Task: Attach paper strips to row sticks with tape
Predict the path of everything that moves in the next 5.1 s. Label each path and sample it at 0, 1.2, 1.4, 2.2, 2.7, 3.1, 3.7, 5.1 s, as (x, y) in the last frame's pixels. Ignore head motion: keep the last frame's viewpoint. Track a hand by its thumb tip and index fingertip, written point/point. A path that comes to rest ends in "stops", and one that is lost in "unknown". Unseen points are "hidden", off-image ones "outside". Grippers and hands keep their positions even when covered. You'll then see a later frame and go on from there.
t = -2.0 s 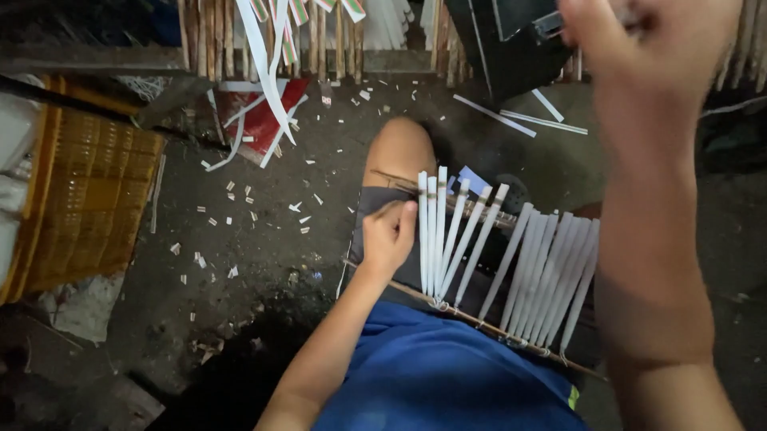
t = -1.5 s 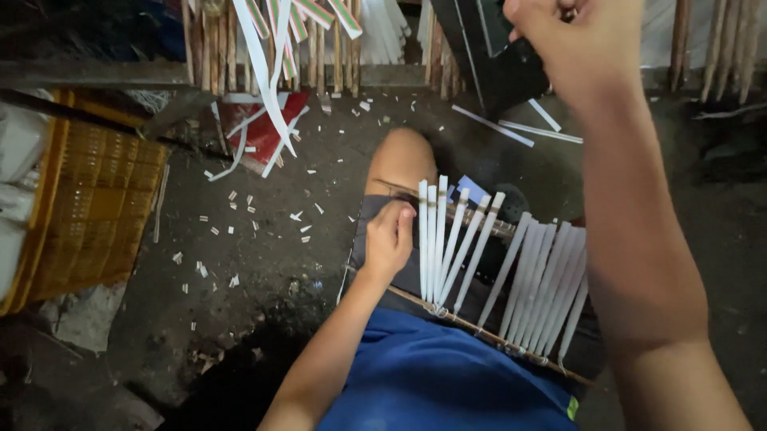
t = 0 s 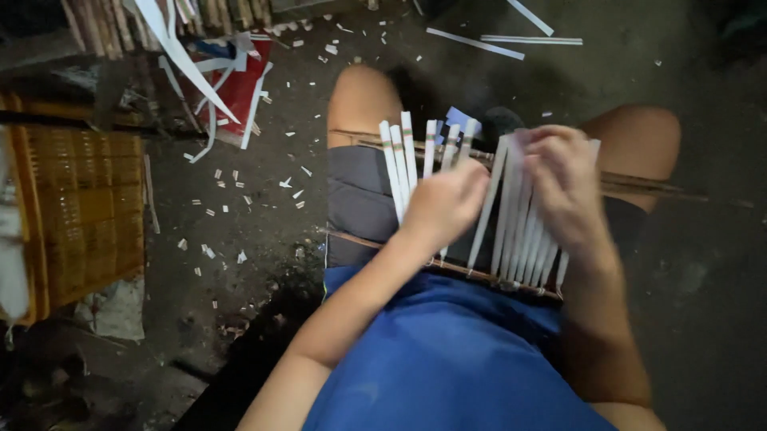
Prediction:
white candle stick: (488, 201) (460, 206) (467, 204) (448, 187) (436, 177) (436, 177) (436, 177) hidden
white candle stick: hidden hidden hidden hidden (513, 196) (513, 177) (515, 176) (435, 210)
small striped paper strip with tape: hidden (470, 173) (477, 172) (449, 158) (432, 150) (432, 150) (432, 150) hidden
small striped paper strip with tape: hidden hidden hidden (435, 178) (572, 142) (539, 159) (521, 163) (461, 155)
left hand: (476, 182)/(482, 175) (484, 193)/(481, 169) (480, 172)/(492, 167) (419, 137)/(434, 124) (513, 199)/(511, 155) (515, 185)/(520, 155) (517, 184)/(515, 162) (375, 151)/(380, 176)
right hand: (525, 158)/(526, 166) (480, 167)/(494, 167) (478, 182)/(497, 159) (443, 180)/(458, 108) (581, 153)/(568, 148) (552, 160)/(550, 146) (523, 158)/(521, 150) outside

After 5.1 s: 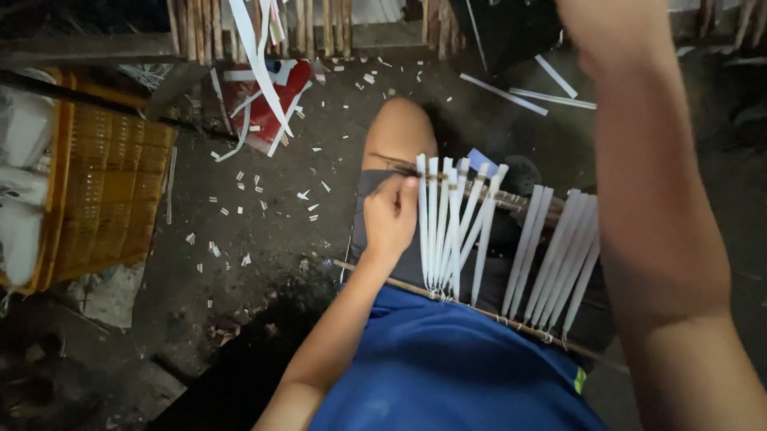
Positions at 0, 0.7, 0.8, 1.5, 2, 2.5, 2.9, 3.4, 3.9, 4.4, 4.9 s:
white candle stick: hidden hidden hidden hidden hidden (543, 212) (540, 215) (517, 225) (510, 212) hidden hidden
white candle stick: hidden hidden hidden hidden hidden (574, 237) (574, 237) (574, 237) (574, 237) (574, 237) (564, 219)
small striped paper strip with tape: hidden hidden hidden (432, 200) (488, 174) (573, 195) (551, 200) (523, 205) (530, 175) hidden hidden
small striped paper strip with tape: hidden hidden hidden hidden hidden hidden hidden hidden (472, 196) (495, 202) (616, 203)
left hand: (410, 179)/(410, 203) (397, 180)/(406, 170) (398, 179)/(408, 170) (419, 160)/(434, 133) (461, 171)/(482, 179) (536, 217)/(557, 191) (547, 223)/(546, 190) (526, 217)/(529, 206) (478, 151)/(486, 122) (483, 168)/(498, 168) (543, 237)/(559, 185)
right hand: outside/(630, 9) outside outside (436, 203)/(441, 213) (499, 187)/(498, 185) (580, 203)/(589, 204) (545, 204)/(554, 195) (526, 211)/(539, 205) (524, 198)/(570, 130) (493, 208)/(520, 145) (627, 212)/(611, 201)

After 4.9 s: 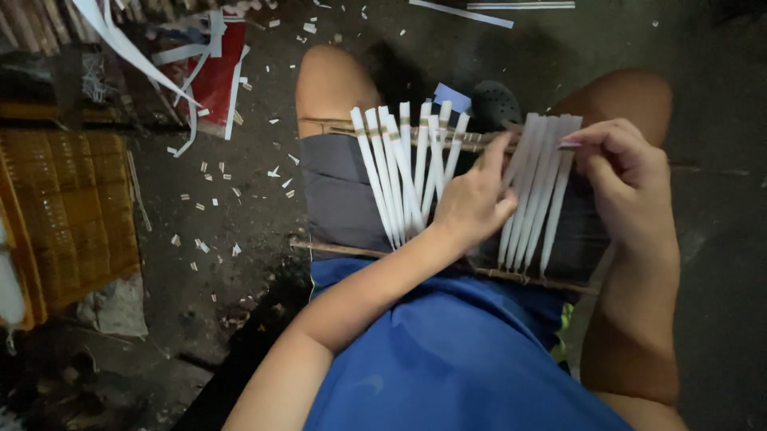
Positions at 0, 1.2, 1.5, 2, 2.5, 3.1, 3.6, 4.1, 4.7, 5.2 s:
white candle stick: (511, 176) (474, 195) (439, 202) (428, 209) (428, 209) (428, 209) hidden hidden hidden hidden
white candle stick: hidden hidden hidden hidden hidden hidden hidden (494, 187) (491, 179) (452, 207)
small striped paper strip with tape: (569, 144) (487, 164) (462, 148) (457, 133) (457, 133) hidden hidden hidden hidden hidden
small striped paper strip with tape: hidden hidden hidden hidden hidden hidden (346, 195) (549, 152) (510, 156) (466, 176)
left hand: (503, 191)/(509, 131) (485, 160)/(496, 166) (436, 152)/(448, 150) (339, 140)/(346, 162) (322, 141)/(332, 132) (315, 117)/(311, 98) (305, 161)/(333, 139) (499, 193)/(494, 150) (500, 182)/(506, 151) (478, 198)/(475, 168)
right hand: (582, 152)/(563, 143) (480, 168)/(496, 123) (479, 59)/(480, 19) outside outside (376, 118)/(373, 99) (354, 202)/(372, 206) (555, 162)/(557, 169) (518, 152)/(521, 146) (483, 165)/(495, 165)

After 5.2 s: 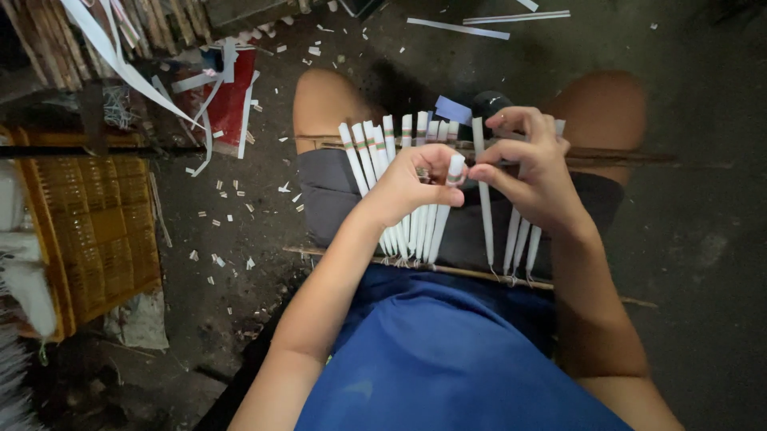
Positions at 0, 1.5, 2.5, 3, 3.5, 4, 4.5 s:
white candle stick: (485, 198) (485, 198) (476, 204) (479, 220) (425, 224) stops
small striped paper strip with tape: hidden (458, 157) (495, 164) (491, 192) (412, 166) stops
left hand: (468, 199)/(465, 171) (428, 139)/(449, 125) (513, 180)/(500, 149) (478, 177)/(504, 165) (321, 176)/(338, 206) (307, 178)/(319, 171) (314, 181)/(325, 163)
right hand: (470, 167)/(483, 167) (466, 164)/(463, 143) (497, 165)/(499, 156) (475, 209)/(480, 134) outside outside outside

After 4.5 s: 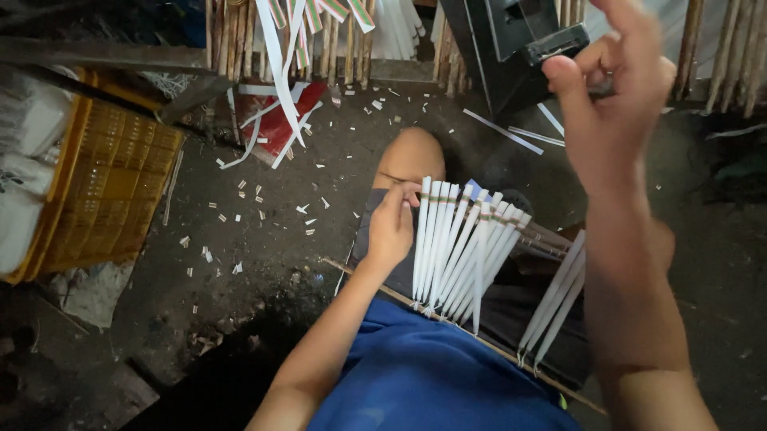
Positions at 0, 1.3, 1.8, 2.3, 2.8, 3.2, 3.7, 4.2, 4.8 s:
white candle stick: (552, 291) (552, 291) (577, 258) (581, 258) (565, 271) (594, 275) (594, 275) hidden hidden
white candle stick: (560, 296) (560, 296) (560, 296) (560, 296) (560, 296) (560, 296) (560, 296) (560, 296) (594, 271)
small striped paper strip with tape: hidden (664, 246) (618, 249) (605, 248) (585, 250) (613, 252) hidden hidden hidden
small striped paper strip with tape: hidden hidden hidden hidden hidden hidden (570, 243) (679, 258) (638, 251)
left hand: (402, 201)/(417, 189) (562, 269)/(573, 223) (574, 263)/(594, 240) (581, 259)/(586, 244) (580, 273)/(583, 250) (562, 232)/(564, 210) (556, 202)/(573, 194) (582, 281)/(579, 242) (602, 270)/(623, 244)
right hand: (553, 53)/outside (657, 260)/(648, 267) (619, 257)/(621, 257) (593, 249)/(604, 244) (581, 253)/(592, 254) (577, 263)/(695, 192) (554, 249)/(620, 197) (675, 269)/(663, 261) (640, 255)/(635, 237)

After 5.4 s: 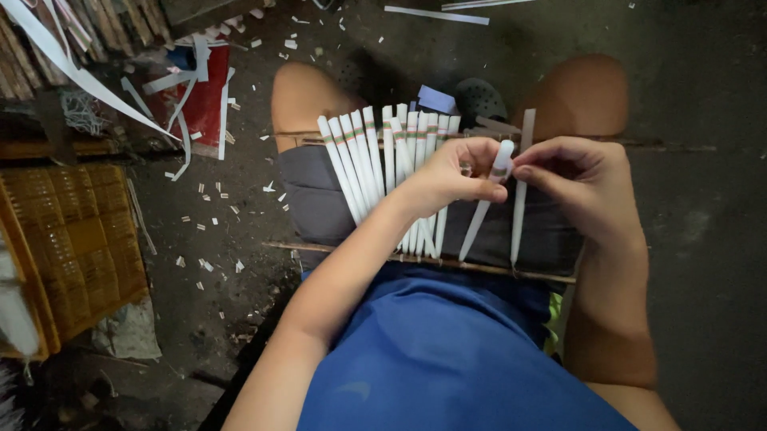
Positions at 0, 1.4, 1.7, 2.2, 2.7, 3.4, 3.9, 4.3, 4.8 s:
wooden rod with row of white candles: (455, 263) (455, 263) (455, 263) (455, 263) (455, 263) (455, 263) (455, 263) (455, 263) (430, 273)
white candle stick: (485, 201) (412, 220) stops
white candle stick: (521, 192) (521, 192) (521, 192) (521, 192) (521, 192) (523, 187) (503, 203) (518, 217) (466, 223)
small striped paper strip with tape: (500, 171) (405, 167) (405, 167) hidden hidden hidden hidden hidden hidden
small striped paper strip with tape: hidden hidden hidden (248, 219) (430, 167) (558, 160) (533, 166) (546, 183) (490, 166)
left hand: (507, 198)/(504, 174) (308, 171)/(316, 192) (298, 147)/(299, 165) (283, 171)/(316, 139) (412, 160)/(424, 145) (521, 189)/(531, 156) (513, 195)/(514, 169) (524, 196)/(540, 174) (294, 175)/(317, 196)
right hand: (515, 174)/(515, 164) outside outside (334, 197)/(350, 200) (451, 162)/(455, 165) (547, 165)/(541, 143) (527, 173)/(533, 163) (498, 212)/(538, 96) (507, 303)/(527, 312)

